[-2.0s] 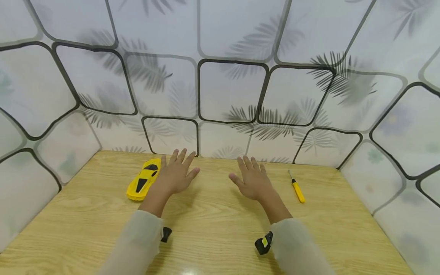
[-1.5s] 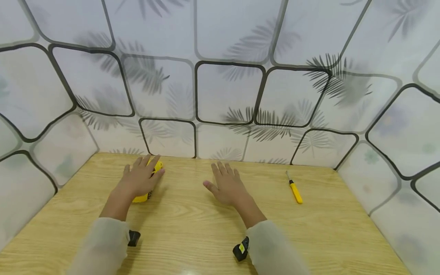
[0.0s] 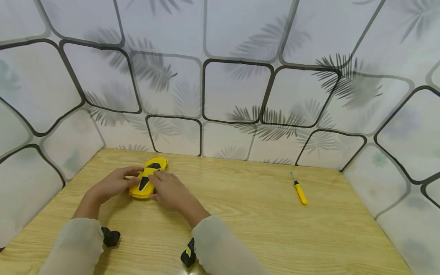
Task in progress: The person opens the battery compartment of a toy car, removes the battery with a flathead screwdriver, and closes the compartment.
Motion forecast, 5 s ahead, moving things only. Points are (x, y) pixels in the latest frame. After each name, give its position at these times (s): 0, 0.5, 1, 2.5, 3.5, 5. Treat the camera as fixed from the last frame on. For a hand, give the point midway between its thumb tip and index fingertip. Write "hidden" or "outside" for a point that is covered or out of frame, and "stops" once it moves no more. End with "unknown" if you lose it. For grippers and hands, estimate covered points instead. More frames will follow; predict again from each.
yellow toy car: (149, 178) (149, 177) (151, 177) (175, 177) (193, 181) (226, 184)
left hand: (143, 174) (143, 175) (145, 176) (168, 177) (187, 180) (222, 182)
right hand: (149, 186) (143, 187) (145, 189) (170, 190) (191, 194) (227, 197)

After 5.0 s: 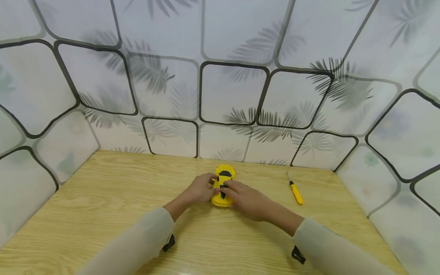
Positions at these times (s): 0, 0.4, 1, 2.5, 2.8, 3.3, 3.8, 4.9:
yellow toy car: (223, 184) (229, 185) (230, 186) (231, 186) (233, 186) stops
right hand: (224, 197) (230, 199) (235, 199) (236, 201) (237, 200) (241, 196) (245, 193) (246, 186)

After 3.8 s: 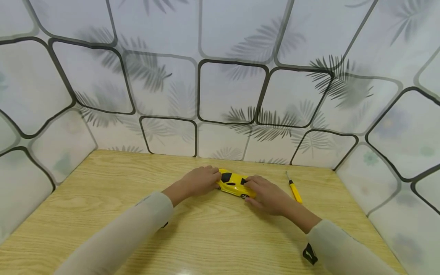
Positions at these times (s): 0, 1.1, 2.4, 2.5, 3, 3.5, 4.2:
yellow toy car: (234, 183) (234, 184) (232, 194) (231, 195) (229, 204) (228, 208) (228, 211)
left hand: (218, 185) (224, 185) (220, 196) (219, 198) (216, 207) (214, 212) (213, 212)
right hand: (244, 192) (245, 185) (241, 195) (241, 197) (239, 206) (241, 214) (249, 217)

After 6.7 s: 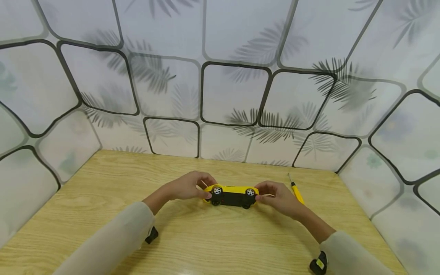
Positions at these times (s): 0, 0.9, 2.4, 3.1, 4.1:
left hand: (215, 191) (213, 180) (209, 177) (224, 195) (223, 198)
right hand: (254, 194) (257, 184) (250, 189) (238, 192) (239, 197)

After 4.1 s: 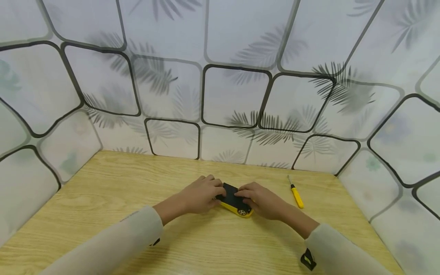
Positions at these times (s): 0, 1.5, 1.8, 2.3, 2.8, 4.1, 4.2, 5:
left hand: (223, 200) (222, 197) (222, 197) (221, 193) stops
right hand: (239, 198) (234, 201) (231, 203) (226, 206) (226, 205) (226, 205) (226, 205) (232, 192)

